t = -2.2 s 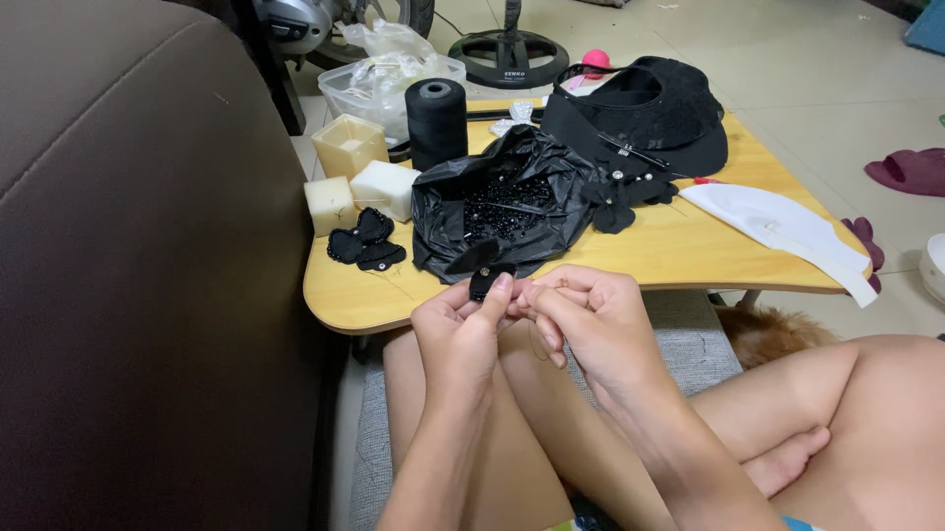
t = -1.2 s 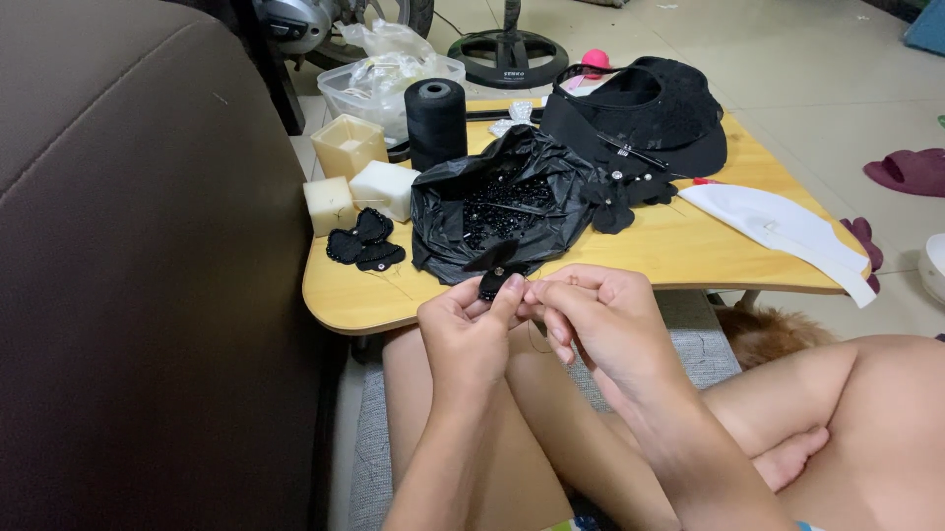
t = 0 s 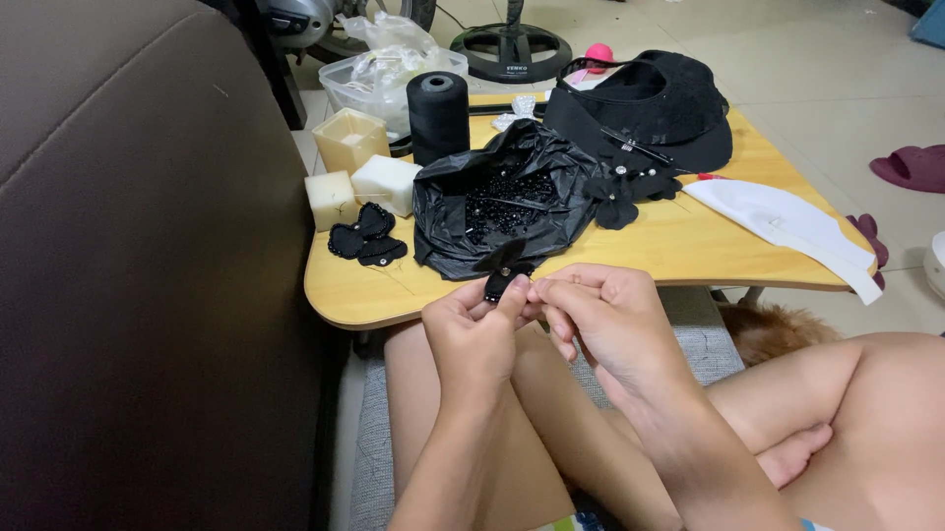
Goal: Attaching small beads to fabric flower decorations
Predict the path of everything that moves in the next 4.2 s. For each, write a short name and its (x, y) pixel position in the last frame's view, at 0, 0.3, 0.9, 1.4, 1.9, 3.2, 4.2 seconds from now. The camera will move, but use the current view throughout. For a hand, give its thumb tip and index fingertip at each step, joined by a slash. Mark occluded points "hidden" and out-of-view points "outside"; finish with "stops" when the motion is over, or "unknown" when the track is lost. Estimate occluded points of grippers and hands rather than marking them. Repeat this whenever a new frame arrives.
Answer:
black fabric flower with beaded edge: (503, 271) (503, 274) (509, 272) (516, 277) (513, 275) (495, 263) (474, 263)
sewing needle with thread: (532, 280) (531, 281) (543, 277) (542, 279) (529, 267) (538, 262) (713, 240)
left hand: (523, 276)/(518, 278) (521, 277)/(519, 281) (523, 275)/(517, 276) (534, 282)/(532, 279) (525, 287)/(525, 278) (508, 277)/(523, 269) (487, 279)/(499, 273)
right hand: (535, 288)/(531, 295) (535, 289)/(527, 299) (550, 280)/(536, 284) (546, 279)/(531, 283) (526, 274)/(520, 290) (542, 269)/(536, 263) (731, 241)/(721, 240)

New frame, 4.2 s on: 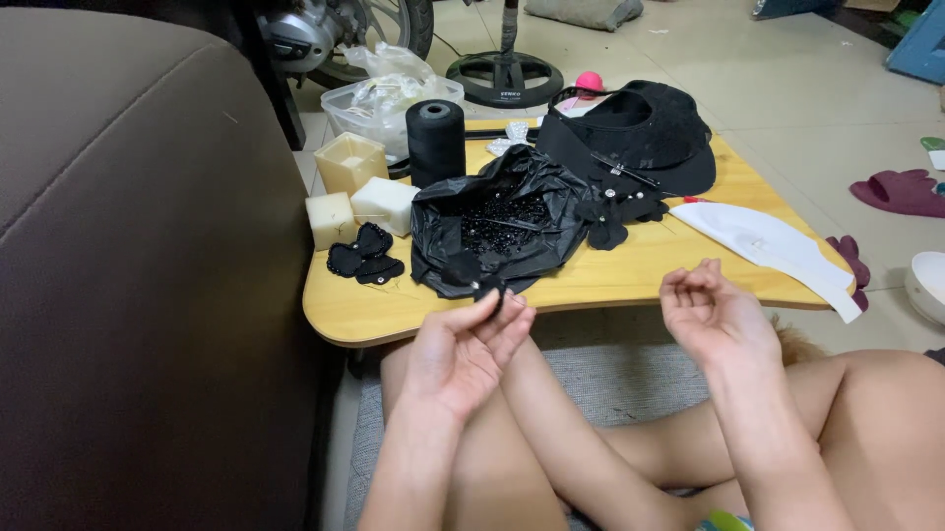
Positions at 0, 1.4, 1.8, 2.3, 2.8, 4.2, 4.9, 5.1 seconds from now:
black fabric flower with beaded edge: (475, 282) (451, 261) (485, 275) (506, 295) (514, 303) (500, 297) (507, 296) (510, 295)
sewing needle with thread: (704, 261) (615, 253) (520, 301) (545, 291) (551, 291) (539, 303) (544, 304) (549, 303)
left hand: (488, 297)/(500, 291) (470, 277)/(481, 278) (513, 288)/(508, 289) (523, 298)/(513, 312) (536, 307)/(528, 320) (524, 295)/(517, 316) (534, 295)/(525, 314) (537, 298)/(527, 317)
right hand: (722, 262)/(713, 261) (630, 251)/(620, 247) (519, 310)/(512, 297) (551, 287)/(546, 287) (550, 286)/(545, 286) (540, 303)/(534, 304) (542, 299)/(539, 305) (542, 300)/(542, 305)

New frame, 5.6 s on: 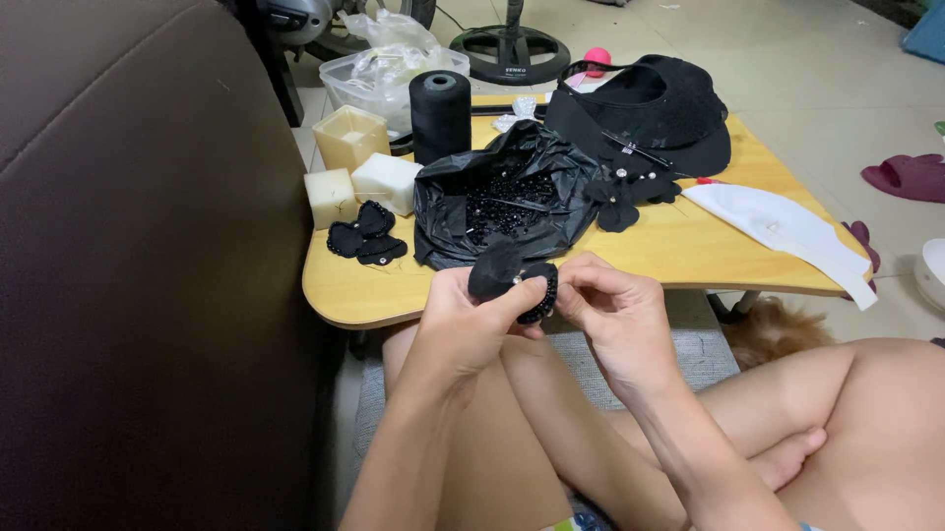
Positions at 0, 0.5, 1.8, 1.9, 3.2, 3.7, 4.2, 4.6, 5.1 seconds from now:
black fabric flower with beaded edge: (515, 280) (515, 280) (418, 274) (399, 272) (474, 263) (477, 263) (477, 265) (492, 272) (510, 305)
sewing needle with thread: (557, 286) (557, 285) (655, 206) (672, 199) (507, 276) (508, 273) (512, 278) (518, 273) (544, 267)
left hand: (550, 282)/(533, 298) (552, 279)/(537, 296) (430, 268)/(426, 280) (408, 269)/(403, 270) (487, 269)/(483, 295) (492, 268)/(490, 296) (497, 268)/(491, 298) (512, 283)/(503, 302) (521, 320)/(502, 338)
right hand: (545, 284)/(544, 288) (543, 285)/(540, 285) (668, 213)/(660, 213) (693, 204)/(679, 209) (529, 296)/(509, 289) (529, 297)/(507, 292) (528, 285)/(509, 294) (526, 278)/(521, 274) (551, 266)/(542, 267)

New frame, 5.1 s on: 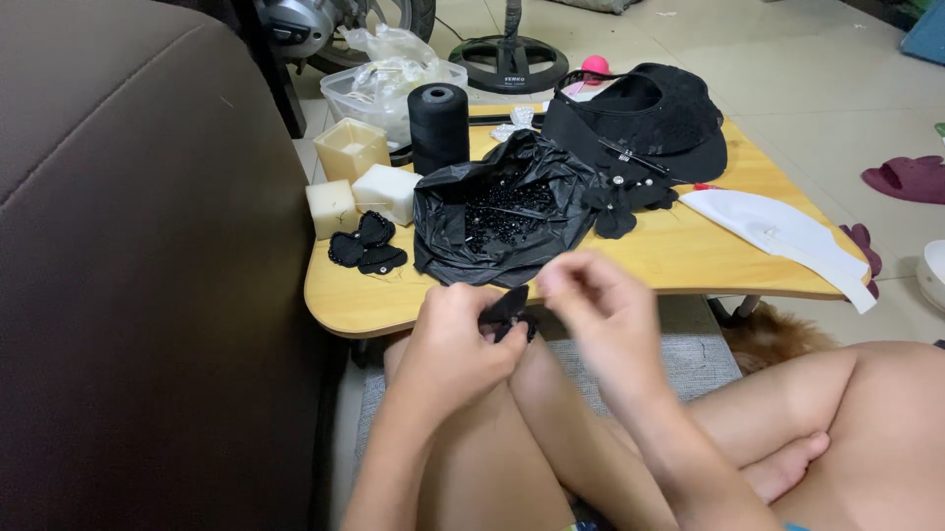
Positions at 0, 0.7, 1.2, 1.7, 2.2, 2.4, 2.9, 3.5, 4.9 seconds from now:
black fabric flower with beaded edge: (509, 314) (458, 318) (455, 313) (486, 296) (489, 292) (471, 293) (495, 297) (427, 280) (453, 296)
sewing needle with thread: (542, 276) hidden hidden hidden hidden hidden hidden hidden (684, 235)
left hand: (520, 328)/(502, 347) (462, 338)/(437, 349) (465, 330)/(440, 344) (462, 292)/(478, 317) (506, 308)/(505, 328) (479, 309)/(480, 326) (496, 311)/(501, 330) (438, 293)/(443, 303) (462, 312)/(463, 334)
right hand: (549, 274)/(540, 276) (651, 258)/(655, 241) (482, 323)/(465, 335) (516, 303)/(506, 310) (518, 299)/(510, 304) (536, 307)/(529, 313) (565, 292)/(561, 304) (607, 276)/(605, 286) (685, 230)/(674, 250)

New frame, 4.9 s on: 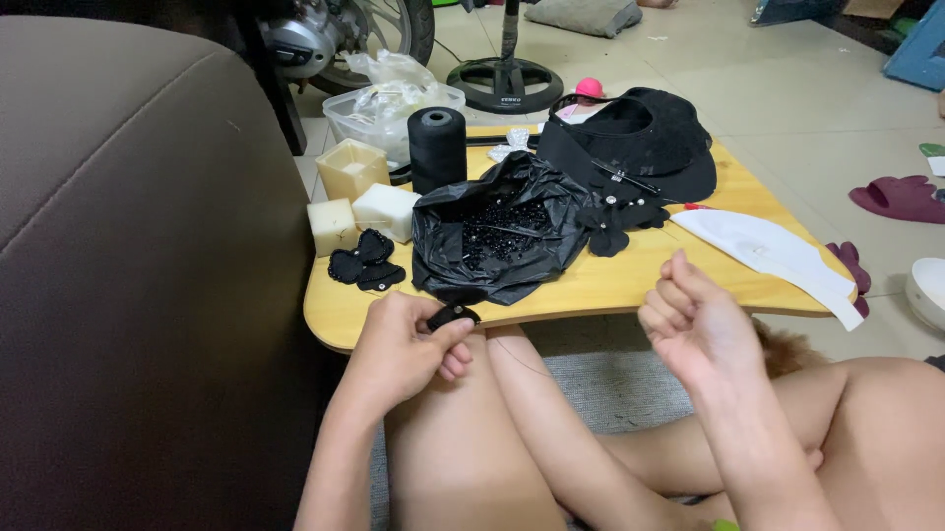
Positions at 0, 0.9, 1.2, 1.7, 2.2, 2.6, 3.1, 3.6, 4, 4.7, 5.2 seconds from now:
black fabric flower with beaded edge: (455, 310) (444, 309) (440, 307) (421, 274) (382, 226) (362, 229) (374, 236) (376, 236) stops
sewing needle with thread: (679, 251) (711, 245) (710, 244) (667, 237) (575, 224) (513, 228) (510, 238) (507, 239) (503, 232) (487, 246) (484, 244)
left hand: (463, 325)/(464, 347) (451, 323)/(448, 339) (447, 323)/(444, 339) (423, 291)/(427, 303) (385, 242)/(388, 242) (365, 246)/(370, 250) (371, 252)/(375, 254) (372, 255)/(378, 255) stops
right hand: (680, 246)/(669, 265) (719, 247)/(717, 262) (719, 246)/(714, 263) (672, 244)/(660, 259) (591, 225)/(584, 221) (527, 242)/(522, 229) (529, 250)/(520, 239) (527, 251)/(517, 240) (524, 242)/(513, 233) (509, 255)/(498, 247) (504, 250)/(491, 246)

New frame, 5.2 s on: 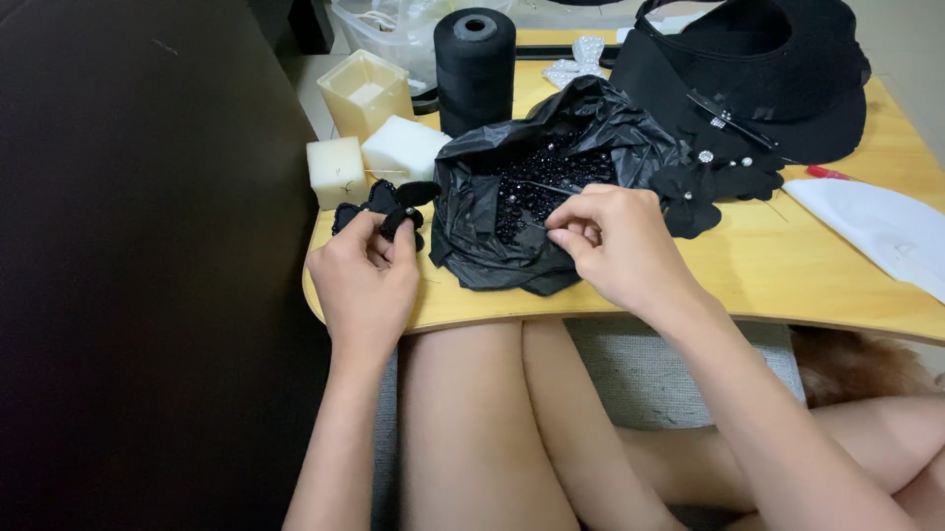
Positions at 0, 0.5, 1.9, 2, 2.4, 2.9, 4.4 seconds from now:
sewing needle with thread: (539, 226) (537, 232) (528, 233) (525, 231) (527, 214) (546, 252) (545, 259)
right hand: (564, 237)/(548, 231) (561, 242)/(546, 237) (552, 240)/(536, 233) (548, 239)/(532, 230) (547, 227)/(536, 222) (570, 262)/(560, 259) (570, 268)/(557, 266)

